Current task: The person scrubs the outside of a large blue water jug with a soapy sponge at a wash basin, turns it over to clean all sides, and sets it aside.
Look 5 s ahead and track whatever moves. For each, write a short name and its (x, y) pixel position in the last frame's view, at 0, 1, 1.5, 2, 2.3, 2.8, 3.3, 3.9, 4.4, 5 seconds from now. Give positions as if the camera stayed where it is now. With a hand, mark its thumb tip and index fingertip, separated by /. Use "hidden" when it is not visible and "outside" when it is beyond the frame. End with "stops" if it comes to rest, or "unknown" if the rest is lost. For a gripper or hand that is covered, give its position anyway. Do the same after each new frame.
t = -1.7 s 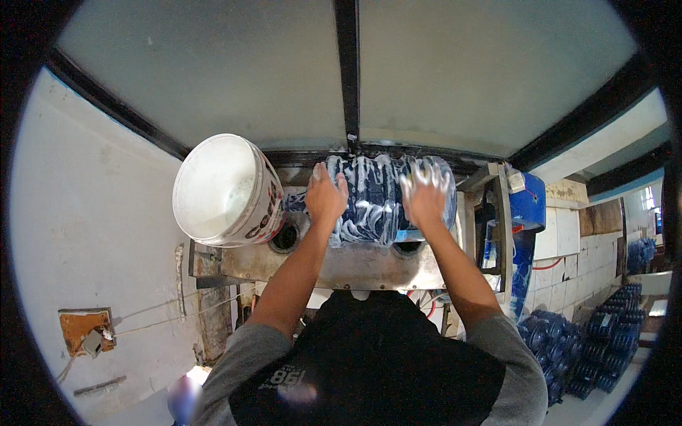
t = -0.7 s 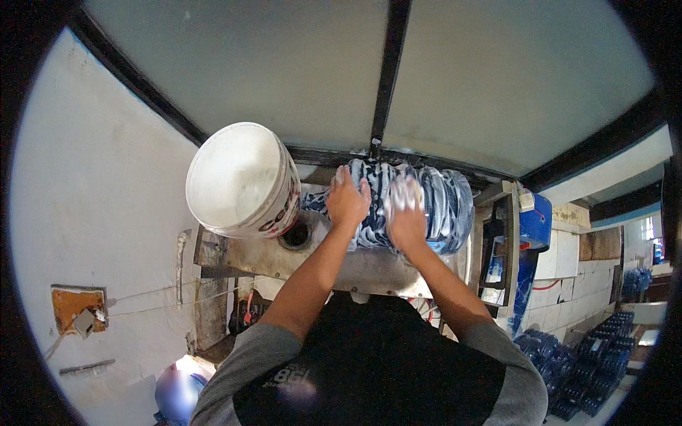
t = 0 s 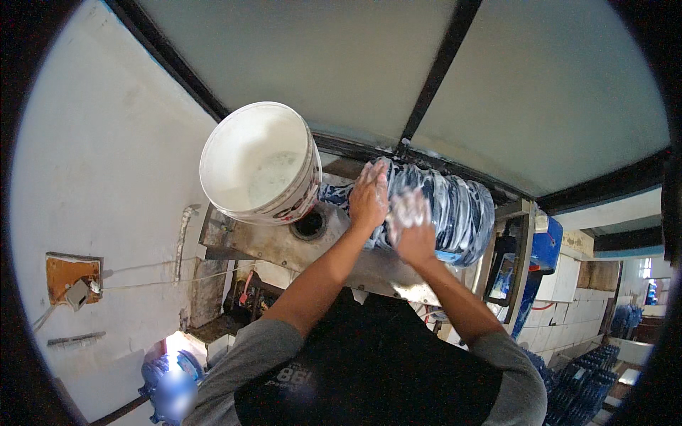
yellow sponge: (409, 211) hidden hidden hidden (489, 231) (480, 243) (469, 211) (477, 209) (450, 214) (444, 180)
left hand: (382, 175)/(383, 165) (390, 193)/(377, 169) (384, 197)/(372, 173) (381, 196)/(364, 169) (346, 218)/(353, 182) (339, 194)/(352, 167) (385, 169)/(367, 154) (385, 179)/(371, 163) stops
right hand: (392, 214)/(398, 194) (419, 169)/(422, 172) (463, 193)/(472, 182) (465, 213)/(476, 205) (475, 227)/(486, 229) (466, 233)/(478, 236) (454, 215)/(468, 197) (461, 203)/(470, 190) (432, 216)/(441, 197) (418, 194)/(429, 179)

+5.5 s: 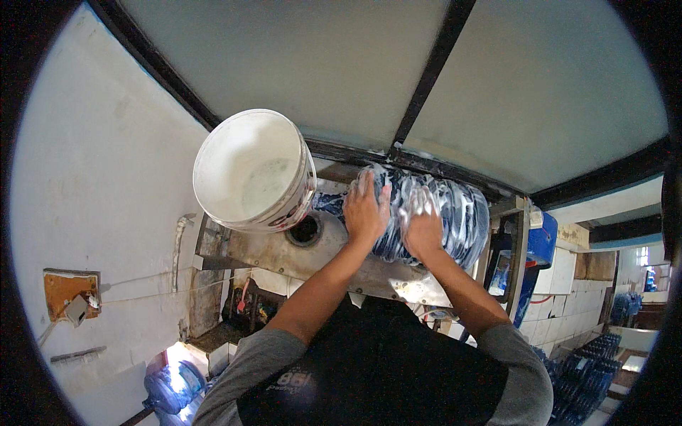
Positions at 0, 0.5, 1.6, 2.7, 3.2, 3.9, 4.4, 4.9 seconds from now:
soapy blue water jug with label: (413, 215) (412, 215) (408, 223) (410, 217) (400, 223) (399, 212) (400, 215) (383, 217)
yellow sponge: (421, 207) hidden hidden hidden hidden (434, 252) (379, 295) (353, 318)
left hand: (385, 189)/(368, 171) (371, 191)/(366, 176) (335, 236)/(338, 201) (382, 181)/(376, 166) (364, 174)/(362, 175) (329, 259)/(325, 247) (349, 283)/(339, 267) (361, 304)/(359, 290)
right hand: (402, 207)/(415, 187) (372, 188)/(380, 177) (466, 196)/(479, 195) (455, 179)/(457, 181) (449, 262)/(445, 257) (449, 238)/(436, 234) (384, 280)/(371, 283) (357, 298)/(344, 298)

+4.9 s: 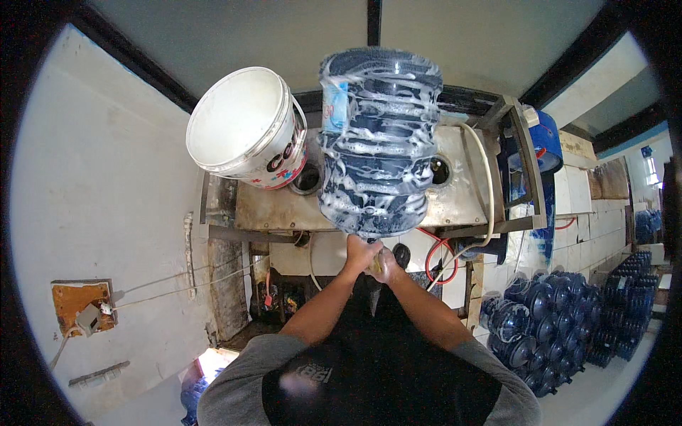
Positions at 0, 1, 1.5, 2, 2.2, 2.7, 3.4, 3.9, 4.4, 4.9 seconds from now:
soapy blue water jug with label: (378, 147) (408, 100) (423, 96) (438, 81) (421, 80) (411, 72) (418, 68) (410, 65) (411, 68) (428, 71)
yellow sponge: (377, 263) (396, 219) (482, 140) (475, 98) (472, 81) (460, 39) (395, 49) (411, 63) (395, 48) (377, 31)
left hand: (381, 241)/(375, 227) (371, 216)/(363, 196) (360, 181)/(352, 162) (352, 103)/(363, 101) (353, 115)/(361, 112) (366, 48)/(347, 46) (365, 52)/(357, 35) (360, 55)/(352, 39) (358, 57)/(353, 52) (359, 58)/(342, 53)
right hand: (376, 240)/(362, 244) (403, 193)/(387, 194) (497, 111)/(473, 103) (500, 86)/(479, 80) (489, 81)/(467, 76) (457, 38)/(452, 38) (396, 64)/(391, 42) (402, 78)/(397, 53) (397, 60)/(381, 39) (368, 36)/(376, 37)

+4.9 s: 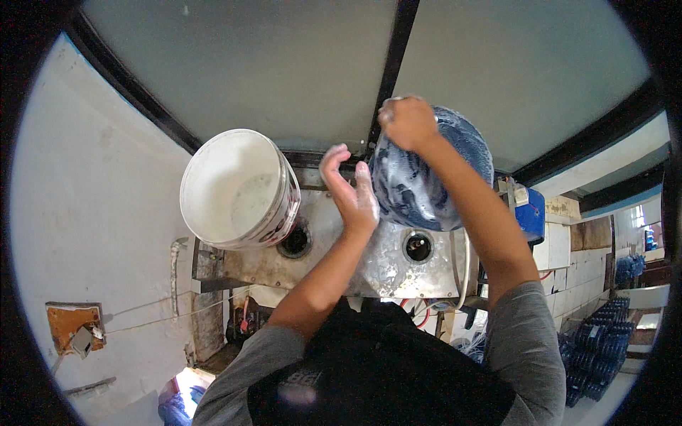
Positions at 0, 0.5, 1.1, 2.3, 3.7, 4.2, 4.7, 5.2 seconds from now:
soapy blue water jug with label: (430, 168) (399, 189) (398, 177) (413, 168) (405, 178) (365, 242) (307, 314) (299, 397)
yellow sponge: (388, 114) (343, 184) (351, 204) (390, 159) hidden hidden hidden hidden
left hand: (366, 160)/(350, 150) (422, 151)/(418, 125) (429, 131)/(419, 115) (354, 141)/(353, 133) (381, 163)/(363, 146) (273, 251)/(285, 235) (236, 388)/(240, 369) outside
right hand: (378, 120)/(386, 119) (338, 206)/(334, 193) (356, 217)/(352, 193) (387, 182)/(376, 156) (438, 186)/(426, 183) (427, 178)/(402, 181) (353, 197)/(326, 204) (188, 309)/(195, 314)

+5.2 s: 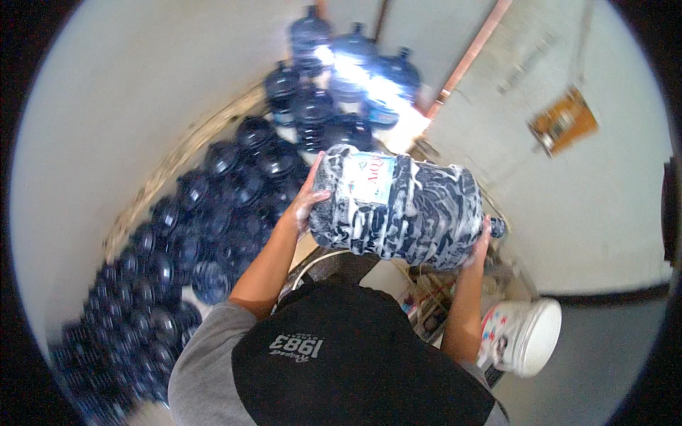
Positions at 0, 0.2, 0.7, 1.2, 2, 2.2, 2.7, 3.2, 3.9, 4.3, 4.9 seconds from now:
soapy blue water jug with label: (399, 208) (384, 203) (361, 213) (358, 217) (350, 215) (347, 220) (341, 212) (314, 213) (275, 238) (269, 242) (269, 240)
yellow sponge: hidden hidden hidden hidden (368, 163) (363, 169) (362, 168) hidden hidden (278, 233) (311, 203)
left hand: (331, 198)/(324, 154) (329, 215)/(304, 186) (350, 256)/(309, 257) (364, 263)/(335, 280) (344, 261)/(328, 274) (342, 261)/(326, 275) (318, 264)/(310, 278) (284, 242)/(275, 249) (272, 249)/(265, 263) (277, 235)/(266, 239) (280, 235)/(268, 237)
right hand: (486, 216)/(470, 210) (469, 184)/(449, 180) (403, 145)/(390, 152) (371, 139)/(361, 141) (356, 144)/(347, 148) (352, 151)/(345, 156) (352, 156)/(348, 159) (331, 192)/(332, 184) (284, 243)/(278, 231) (276, 230)/(268, 226) (245, 202)/(243, 191)

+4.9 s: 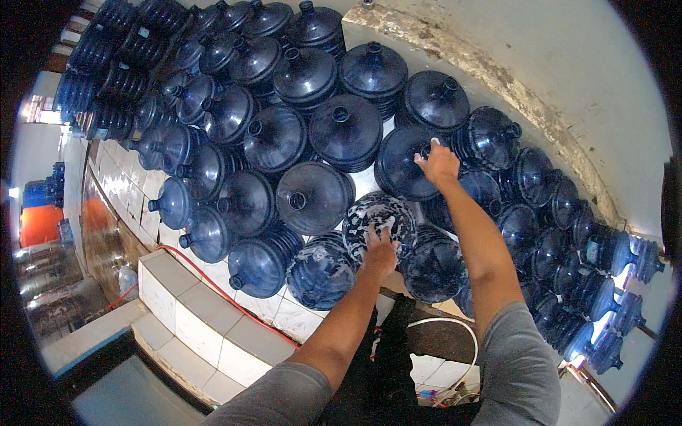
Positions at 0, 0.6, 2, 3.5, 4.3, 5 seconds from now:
soapy blue water jug with label: (378, 226) (374, 242) hidden hidden hidden hidden
yellow sponge: (455, 271) (594, 352) hidden hidden outside hidden
blue water jug: (410, 162) (532, 256) outside hidden hidden hidden
left hand: (396, 244)/(387, 224) (345, 229)/(344, 224) outside unknown
right hand: (417, 157)/(434, 146) (576, 333)/(603, 312) unknown

